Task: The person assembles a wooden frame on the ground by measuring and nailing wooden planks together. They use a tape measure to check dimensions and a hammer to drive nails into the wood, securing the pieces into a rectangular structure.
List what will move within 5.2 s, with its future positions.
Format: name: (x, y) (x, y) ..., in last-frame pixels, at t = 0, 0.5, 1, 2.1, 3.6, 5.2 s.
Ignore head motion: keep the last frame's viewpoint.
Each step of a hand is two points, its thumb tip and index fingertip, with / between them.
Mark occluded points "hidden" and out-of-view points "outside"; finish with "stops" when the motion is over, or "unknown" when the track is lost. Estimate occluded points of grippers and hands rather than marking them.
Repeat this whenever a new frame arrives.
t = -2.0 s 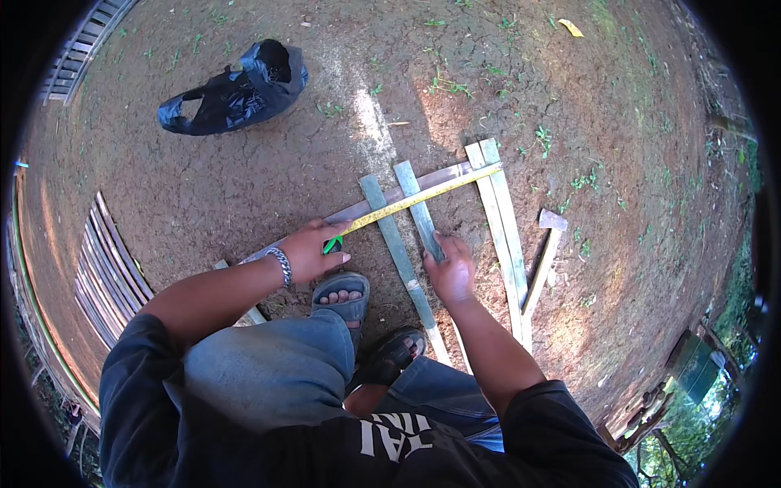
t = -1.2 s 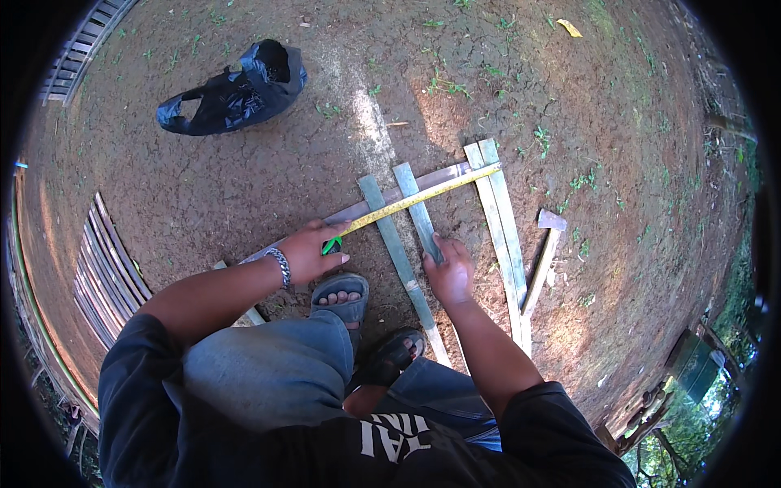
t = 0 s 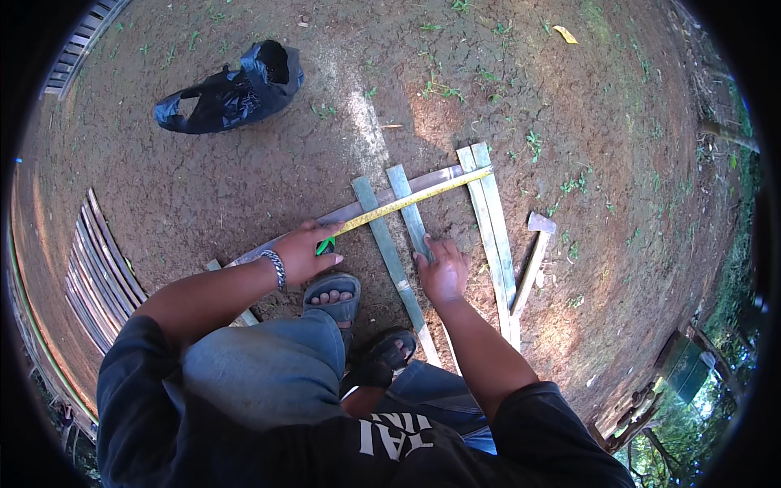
green tape measure: (325, 245) (324, 245) (324, 244) (288, 214) (279, 223) (279, 223)
hatchet with wooden handle: (536, 256) (536, 256) (536, 256) (536, 256) (537, 254) (463, 245)
right hand: (419, 257)/(427, 238) (420, 258)/(427, 239) (419, 258)/(428, 240) (418, 258)/(425, 240) (524, 257)/(546, 242) (422, 256)/(455, 248)

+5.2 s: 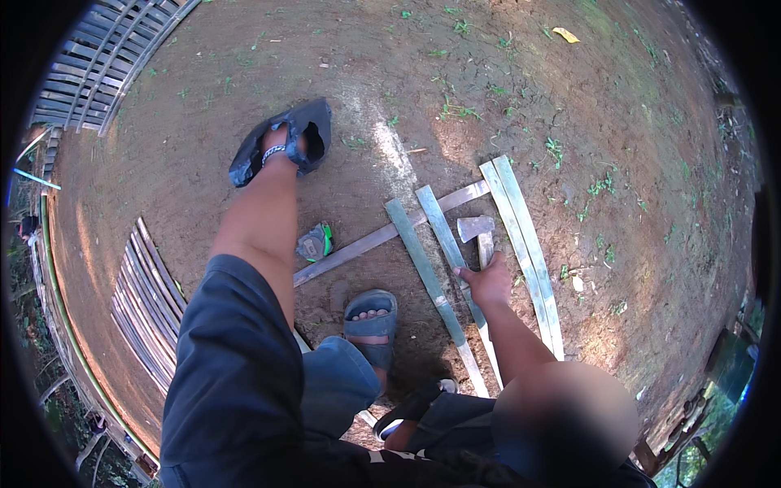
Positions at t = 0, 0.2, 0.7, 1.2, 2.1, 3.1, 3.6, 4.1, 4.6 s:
hatchet with wooden handle: (486, 254) (477, 253) (486, 254) (476, 252) (476, 253) (475, 253) (477, 251) (467, 260) (452, 242)
small metal nail: hidden hidden hidden hidden (415, 219) (425, 209) stops
left hand: (282, 126)/(278, 125) (279, 125)/(274, 124) (296, 129)/(280, 134) (279, 128)/(264, 126) (420, 220)/(419, 215) (423, 212)/(423, 211) stops
right hand: (451, 270)/(483, 260) (450, 270)/(483, 259) (461, 272)/(493, 261) (450, 270)/(483, 258) (449, 268)/(481, 256) (447, 270)/(479, 257) (450, 270)/(483, 255) (466, 283)/(473, 259) (456, 267)/(463, 239)

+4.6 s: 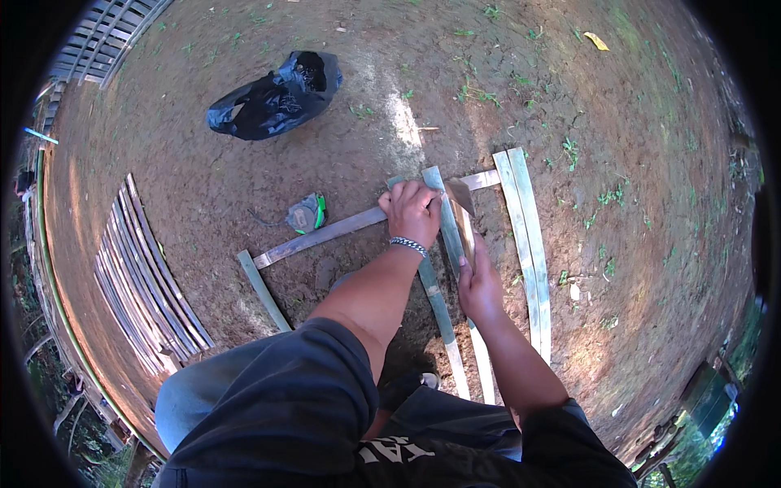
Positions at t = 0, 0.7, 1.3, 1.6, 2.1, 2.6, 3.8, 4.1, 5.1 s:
hatchet with wooden handle: (465, 232) (460, 228) (462, 230) (487, 230) (487, 226) (492, 236) (488, 246) (492, 244) (524, 258)
left hand: (435, 199)/(434, 198) (436, 198)/(436, 198) (437, 197)/(435, 197) (440, 196)/(438, 195) (444, 229)/(448, 212) (444, 270)/(456, 231) (447, 273)/(458, 232) (446, 271)/(458, 231) (386, 306)/(415, 266)
right hand: (463, 259)/(474, 231) (465, 262)/(473, 232) (463, 261)/(474, 230) (458, 257)/(495, 233) (454, 256)/(494, 231) (476, 265)/(493, 239) (479, 261)/(490, 237) (479, 256)/(484, 235) (509, 277)/(525, 268)

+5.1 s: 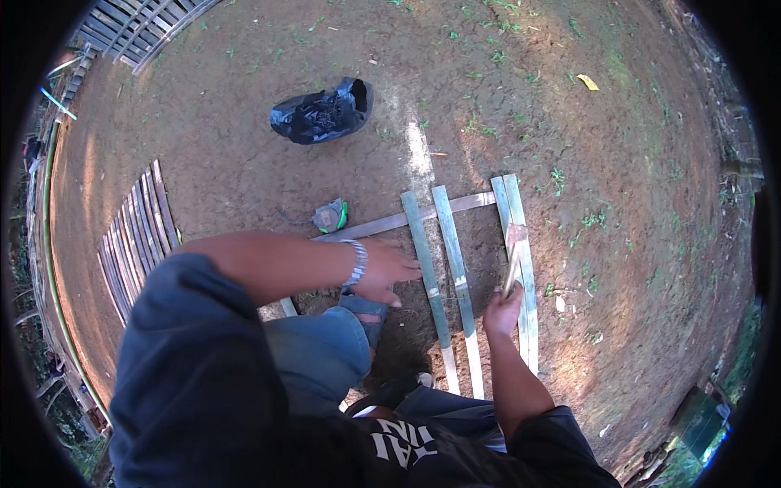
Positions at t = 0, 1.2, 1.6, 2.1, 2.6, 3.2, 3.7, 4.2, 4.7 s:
green tape measure: (331, 216) (369, 310) (458, 248) (466, 224) (467, 215) stops
hatchet with wooden handle: (512, 267) (508, 310) stops
left hand: (392, 302)/(419, 270) (360, 310)/(358, 309) (272, 267)/(276, 269) (271, 267)/(273, 268) (268, 269)/(269, 272) (324, 222)/(322, 209) (410, 206)/(420, 201) (391, 211)/(402, 211) (391, 211)/(402, 212)
right hand: (499, 289)/(514, 282) (378, 323)/(360, 290) (482, 259)/(454, 243) (489, 230)/(464, 218) (489, 225)/(461, 209) stops

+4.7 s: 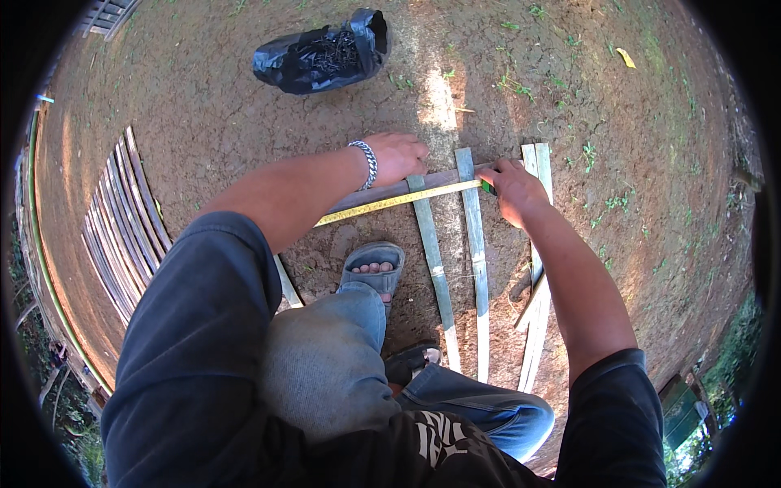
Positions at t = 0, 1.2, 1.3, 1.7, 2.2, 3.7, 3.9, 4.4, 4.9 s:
left hand: (406, 172)/(418, 173) (401, 174)/(412, 157) (401, 174)/(411, 159) (402, 173)/(411, 159) (402, 174)/(411, 159) (402, 176)/(413, 161) (402, 176)/(413, 159) (401, 176)/(413, 157) (399, 181)/(414, 164)

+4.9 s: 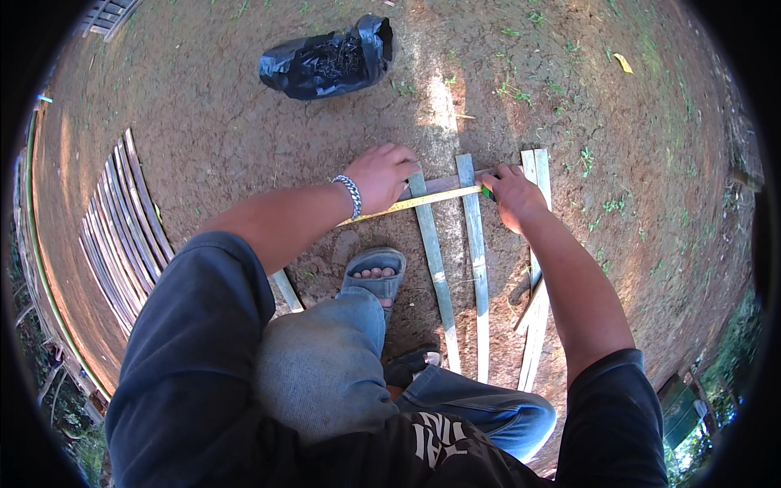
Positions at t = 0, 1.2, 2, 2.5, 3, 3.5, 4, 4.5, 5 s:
green tape measure: (487, 190) (484, 207) (520, 131) (511, 112) stops
small metal nail: hidden hidden hidden hidden hidden hidden hidden (340, 45) (430, 192)
left hand: (400, 187)/(415, 170) (401, 233)/(415, 184) (415, 223)/(413, 181) (426, 222)/(415, 185) (425, 220)/(416, 184) (433, 221)/(427, 186) unknown
right hand: (511, 207)/(482, 179) (507, 228)/(474, 196) (514, 155)/(524, 123) (539, 251)/(560, 233) (404, 143)/(403, 124) (346, 65)/(348, 56) (362, 60)/(359, 47) (354, 52)/(359, 51) (432, 189)/(432, 192)

